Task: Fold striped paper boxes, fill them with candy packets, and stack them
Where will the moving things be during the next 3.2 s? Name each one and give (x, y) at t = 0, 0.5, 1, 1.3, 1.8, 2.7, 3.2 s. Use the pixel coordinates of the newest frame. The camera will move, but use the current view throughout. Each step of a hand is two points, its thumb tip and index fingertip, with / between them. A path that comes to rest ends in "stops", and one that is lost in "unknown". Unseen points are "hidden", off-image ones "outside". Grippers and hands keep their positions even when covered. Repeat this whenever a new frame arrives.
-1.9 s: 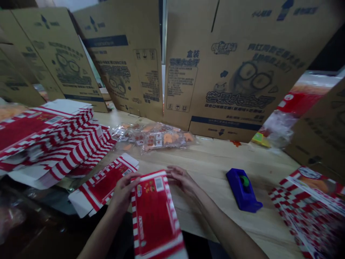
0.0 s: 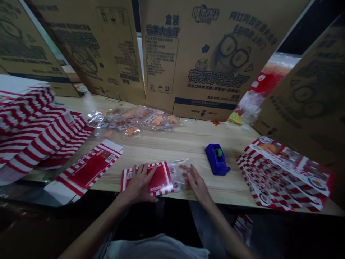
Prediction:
small red striped candy box: (148, 180) (155, 177) (162, 222) (162, 226) (160, 229) (162, 230) (164, 226)
left hand: (154, 201)/(156, 168) (163, 197)/(146, 163) (154, 205)/(153, 186) (153, 194)/(151, 201) (152, 197)/(155, 199) (155, 197)/(157, 200) (156, 195)/(154, 195)
right hand: (187, 174)/(187, 166) (174, 183)/(184, 182) (179, 197)/(177, 186) (178, 196)/(176, 199) (174, 196)/(172, 198) (177, 196)/(175, 196) (224, 162)/(224, 166)

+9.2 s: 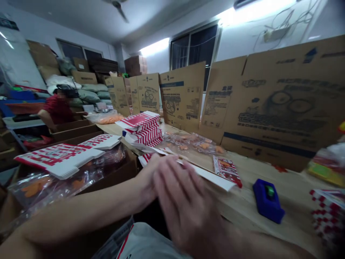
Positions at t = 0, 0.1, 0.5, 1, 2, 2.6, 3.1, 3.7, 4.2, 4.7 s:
large striped display box with white lid: (199, 173) (211, 172) (195, 172) (192, 165) (195, 170) (201, 171) (199, 172) (205, 179) (203, 178) (202, 183)
right hand: (168, 202)/(154, 183) (178, 180)/(169, 167) (215, 178)/(208, 179) (237, 159)/(235, 163) (186, 184)/(185, 191) (201, 170)/(202, 173) (199, 171)/(201, 164) (245, 167)/(257, 160) (214, 178)/(219, 158) unknown

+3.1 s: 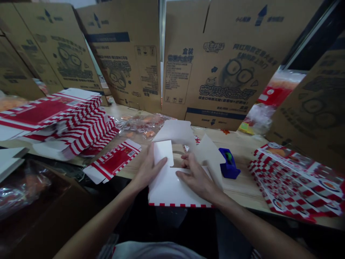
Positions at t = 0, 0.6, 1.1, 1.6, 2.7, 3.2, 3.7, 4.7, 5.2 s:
small red striped candy box: (196, 145) (196, 145) (196, 145) (196, 145) (196, 145) (196, 145) (196, 145) (197, 140) (301, 151)
large striped display box with white lid: (181, 173) (185, 174) (183, 177) (184, 185) (184, 188) (237, 175) (165, 141) (155, 141) (155, 141)
left hand: (166, 158)/(159, 143) (170, 164)/(167, 149) (173, 164)/(171, 150) (175, 163)/(170, 149) (168, 156)/(167, 149) (164, 109)/(178, 67) (153, 149)/(142, 137) unknown
right hand: (180, 171)/(181, 162) (231, 156)/(239, 144) (194, 169)/(196, 145) unknown

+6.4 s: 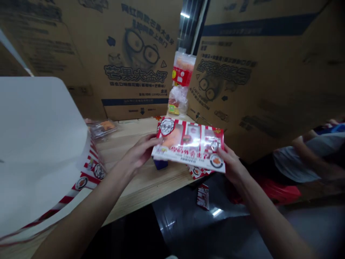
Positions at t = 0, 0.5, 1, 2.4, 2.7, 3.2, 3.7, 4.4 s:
large striped display box with white lid: (43, 173) (43, 173) (43, 173) (43, 173) (43, 173) (43, 173) (43, 173) (68, 173)
stack of filled striped candy boxes: (189, 146) (137, 188) (137, 187) (130, 189) (130, 186) (130, 187) (90, 144) (37, 171)
left hand: (164, 140)/(166, 136) (112, 230)/(107, 188) (117, 221)/(104, 184) (119, 216)/(103, 181) (117, 216)/(102, 180) (121, 218)/(100, 181) (32, 257)/outside outside
right hand: (215, 148)/(209, 141) (160, 207)/(163, 163) (154, 208)/(150, 177) (147, 202)/(126, 169) (147, 196)/(129, 168) (146, 195)/(130, 169) (114, 169)/(97, 108) (55, 174)/(32, 150)

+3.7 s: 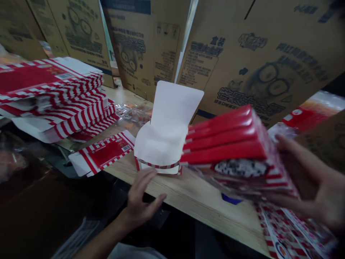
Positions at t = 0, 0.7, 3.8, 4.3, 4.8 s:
large striped display box with white lid: (162, 142) (174, 151) (168, 151) stops
stack of filled striped candy boxes: (237, 155) (167, 141) (169, 157) stops
stack of filled striped candy boxes: (294, 234) (294, 234) hidden (285, 253) (240, 221)
left hand: (163, 193)/(156, 169) (146, 158)/(143, 146) unknown
right hand: (263, 191)/(277, 138) (177, 151)/(173, 129) unknown

